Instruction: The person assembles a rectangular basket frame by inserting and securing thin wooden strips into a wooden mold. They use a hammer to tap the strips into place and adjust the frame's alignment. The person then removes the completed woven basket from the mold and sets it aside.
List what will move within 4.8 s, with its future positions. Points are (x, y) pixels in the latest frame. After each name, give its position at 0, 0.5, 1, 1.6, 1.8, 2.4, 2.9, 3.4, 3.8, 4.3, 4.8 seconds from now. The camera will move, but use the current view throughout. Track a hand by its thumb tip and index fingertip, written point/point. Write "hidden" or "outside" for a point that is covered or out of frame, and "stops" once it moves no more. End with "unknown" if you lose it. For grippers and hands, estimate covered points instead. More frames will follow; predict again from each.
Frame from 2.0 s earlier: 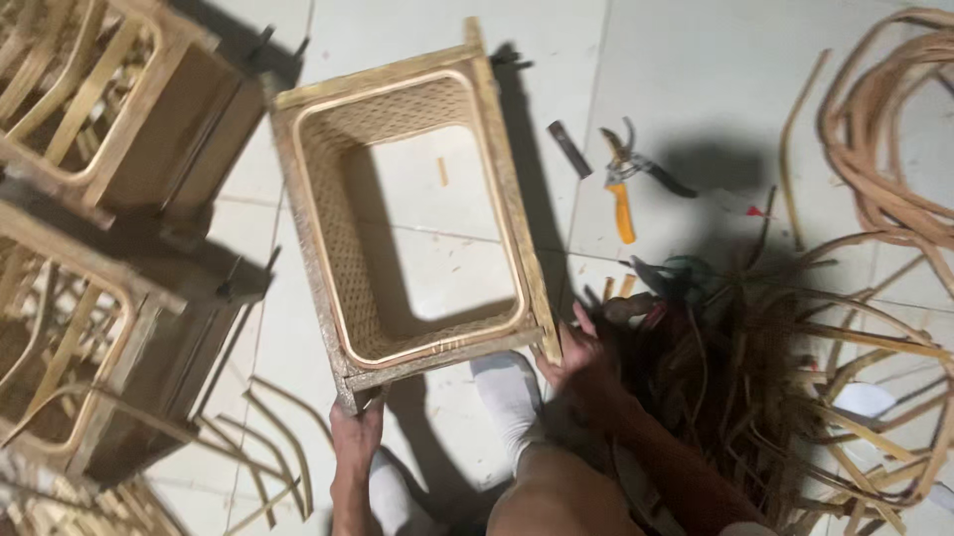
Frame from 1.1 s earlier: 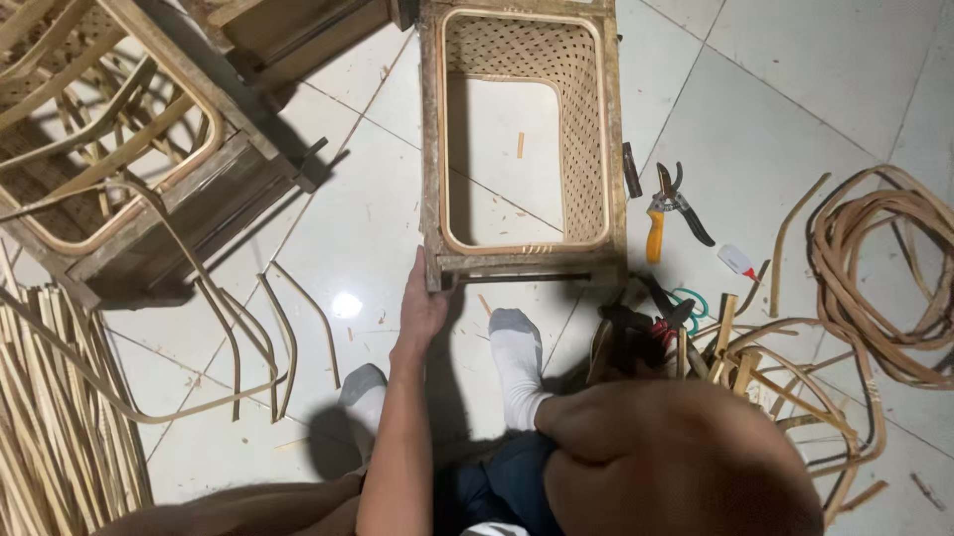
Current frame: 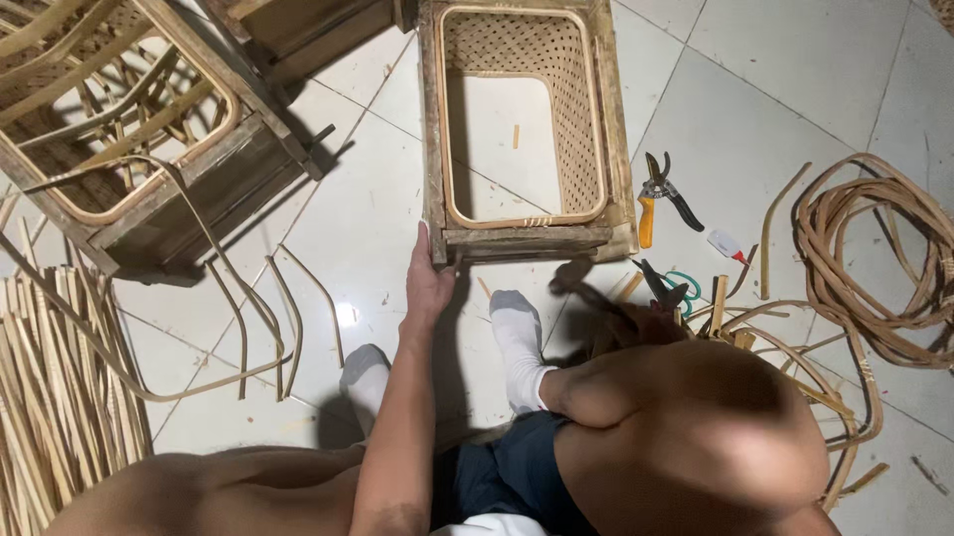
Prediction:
rectangular wooden mold: (526, 127) (529, 129) (530, 133) (538, 135) (543, 127) (554, 143) (569, 143) (576, 144) (570, 138) (553, 157) (556, 145)
woven bamboo basket: (522, 116) (528, 127) (532, 142) (537, 141) (540, 134) (539, 143) (546, 144) (554, 149) stops
ball-peen hammer: (608, 305) (586, 96) (481, 11) (646, 23) (658, 23) (650, 216) (645, 336) (627, 332) stops
wooden-handled knife: hidden hidden hidden hidden hidden hidden hidden hidden (817, 292) (626, 47) outside
left hand: (459, 260)/(424, 224) (463, 263)/(429, 221) (468, 259)/(437, 219) (444, 258)/(426, 205) (451, 256)/(431, 201) (468, 267)/(446, 219) (588, 247)/(554, 235) (584, 248)/(549, 247) (529, 146)/(512, 117) (474, 144)/(464, 83) (482, 129)/(470, 77)
right hand: (618, 433)/(601, 410) (590, 134)/(570, 138) outside/(458, 6) (628, 5)/(627, 37) (646, 14)/(637, 47) (643, 386)/(651, 371) (615, 381)/(626, 363) (696, 350)/(711, 349) (771, 307)/(788, 311) (634, 57)/(626, 66) (561, 21)/(575, 21)

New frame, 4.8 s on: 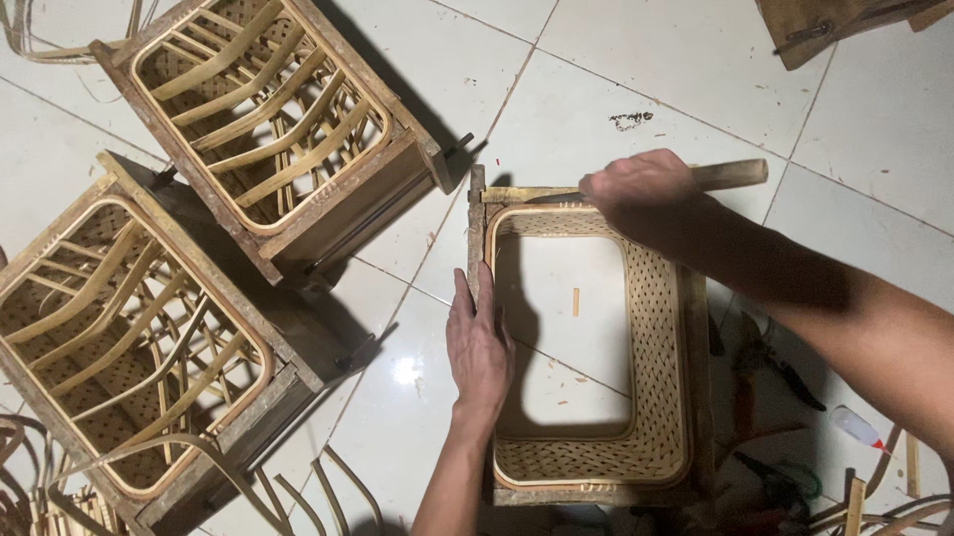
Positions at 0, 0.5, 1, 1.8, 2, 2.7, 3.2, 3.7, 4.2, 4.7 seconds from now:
rectangular wooden mold: (589, 345) (589, 345) (587, 334) (558, 344) (558, 346) (568, 350) (576, 331) (609, 384) stops
woven bamboo basket: (587, 347) (587, 347) (587, 347) (561, 343) (562, 346) (576, 355) (585, 351) (615, 396) (623, 361) (738, 438)
wooden-handled knife: (648, 185) (684, 173) (688, 148) (767, 179) (762, 143) (767, 363) (873, 431) stops
left hand: (495, 320)/(478, 264) (486, 334)/(476, 264) (483, 319)/(475, 263) (540, 219)/(567, 199) (550, 216)/(568, 198) (511, 370)/(467, 322) (479, 395)/(468, 350) (503, 415)/(490, 357) (506, 405)/(486, 352) (447, 509)/(470, 412)
right hand: (596, 194)/(615, 196) (638, 201)/(656, 197) (623, 174)/(655, 187) (696, 192)/(721, 195) (697, 184)/(712, 189) (763, 364)/(780, 356) (651, 414)/(677, 366) (681, 443)/(713, 386) (699, 435)/(714, 379) (883, 531)/(945, 439)

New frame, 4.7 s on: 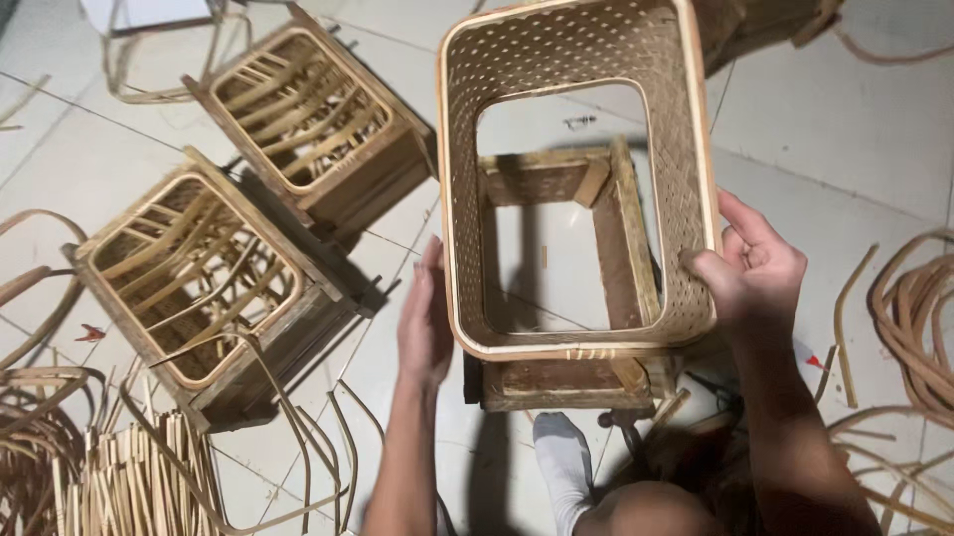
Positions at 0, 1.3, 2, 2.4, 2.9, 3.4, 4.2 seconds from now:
woven bamboo basket: (578, 176) (515, 191) (438, 162) (442, 137) (445, 153) (576, 134) (539, 249)
left hand: (426, 265)/(445, 236) (416, 276)/(453, 262) (398, 247)/(406, 216) (384, 210)/(399, 188) (344, 231)/(371, 214) (415, 233)/(430, 203) (559, 201)/(574, 184)
right hand: (697, 257)/(715, 189) (509, 295)/(499, 279) (604, 265)/(612, 205) (625, 263)/(635, 200) (705, 266)/(717, 223) (771, 182)/(758, 171) (593, 302)/(581, 310)

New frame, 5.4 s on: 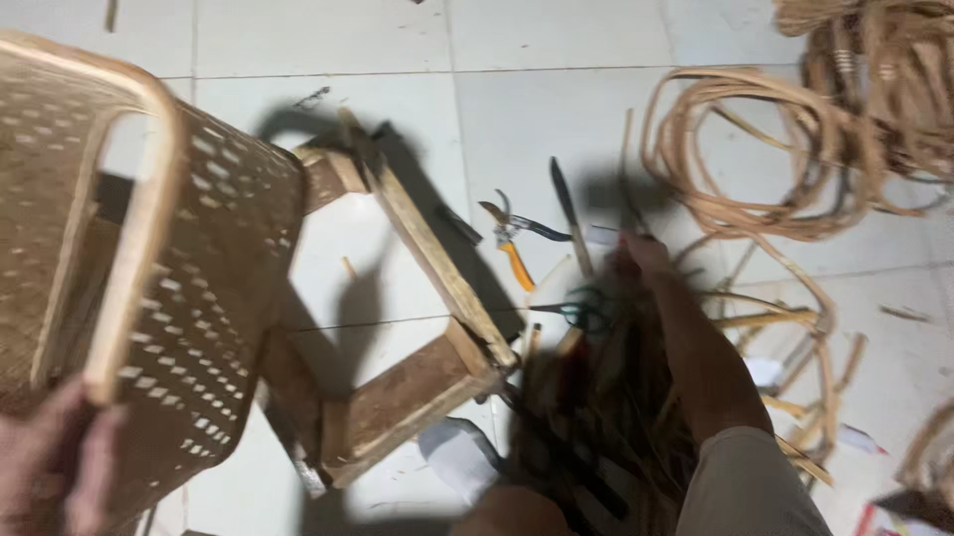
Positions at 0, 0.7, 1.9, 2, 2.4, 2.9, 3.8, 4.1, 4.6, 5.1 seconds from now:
woven bamboo basket: (127, 275) (198, 286) (177, 317) (187, 312) (196, 300) (200, 314) (202, 321) (177, 326) (111, 210) (274, 205)
small glue bottle with red tip: (608, 237) (463, 268) (123, 443) (130, 443) (130, 466) (289, 412) (355, 333) (586, 221) (687, 313) (655, 272)
left hand: (110, 452)/(68, 405) (244, 435)/(232, 416) (281, 447)/(282, 451) (282, 441)/(286, 444) (289, 434)/(292, 435) (287, 439)/(285, 440) (282, 448)/(281, 436) (230, 450)/(212, 432) outside (206, 360)/(211, 338)
right hand: (650, 227)/(647, 238) (482, 260)/(482, 244) (357, 375)/(301, 355) (358, 382)/(301, 360) (344, 386)/(302, 374) (405, 365)/(365, 341) (403, 310)/(386, 297) (555, 258)/(569, 233) (661, 302)/(684, 301) (637, 302)/(620, 288)

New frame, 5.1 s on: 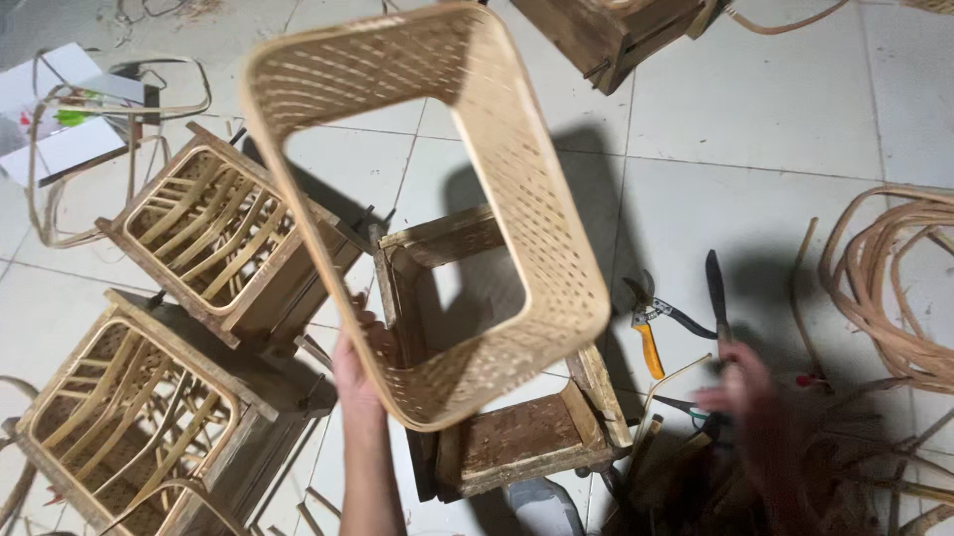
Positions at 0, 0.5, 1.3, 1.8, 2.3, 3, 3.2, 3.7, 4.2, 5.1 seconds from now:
rectangular wooden mold: (499, 350) (499, 350) (475, 283) (475, 287) (473, 290) (446, 289) (440, 290) (440, 290) (471, 295) (471, 311)
woven bamboo basket: (425, 216) (639, 173) (651, 155) stops
left hand: (352, 320)/(360, 305) (437, 261)/(434, 252) (448, 431)/(457, 387) (465, 441)/(437, 367) (431, 441)/(411, 409) (439, 443)/(410, 411) (290, 393)/(291, 375) (401, 278)/(362, 259) (440, 240)/(421, 225) (374, 228)/(384, 249)
right hand: (738, 368)/(722, 352) (768, 278)/(760, 282) (693, 282)/(716, 266) (568, 395)/(585, 359) (561, 400)/(576, 366) (555, 413)/(567, 373) (590, 360)/(579, 339) (567, 243)/(548, 239) (549, 223)/(547, 234) (551, 228)/(532, 234)

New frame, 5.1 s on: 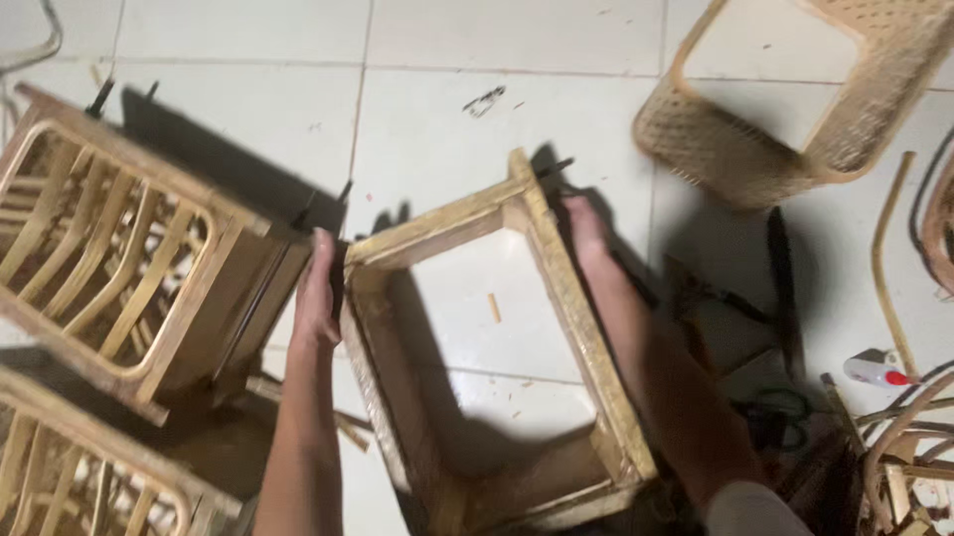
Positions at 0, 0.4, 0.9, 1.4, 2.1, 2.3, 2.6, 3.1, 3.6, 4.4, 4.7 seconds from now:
rectangular wooden mold: (492, 365) (486, 359) (480, 357) (473, 349) (472, 345) (467, 347) (461, 347) (469, 352) (462, 370) (488, 388) (500, 473)
left hand: (318, 238)/(337, 249) (335, 238)/(345, 259) (332, 237)/(312, 238) (322, 224)/(325, 236) (331, 234)/(343, 248) (325, 245)/(341, 256) (316, 216)/(304, 229) (314, 220)/(333, 236) (303, 232)/(345, 248) (423, 516)/(413, 491) outside/(389, 523)
right hand: (563, 192)/(537, 201) (555, 195)/(536, 191) (547, 199)/(528, 194) (532, 190)/(517, 191) (532, 199)/(513, 201) (528, 209)/(509, 213) (525, 208)/(509, 211) (529, 197)/(510, 205) (524, 222)/(513, 218) (651, 462)/(615, 441) (682, 453)/(634, 432)

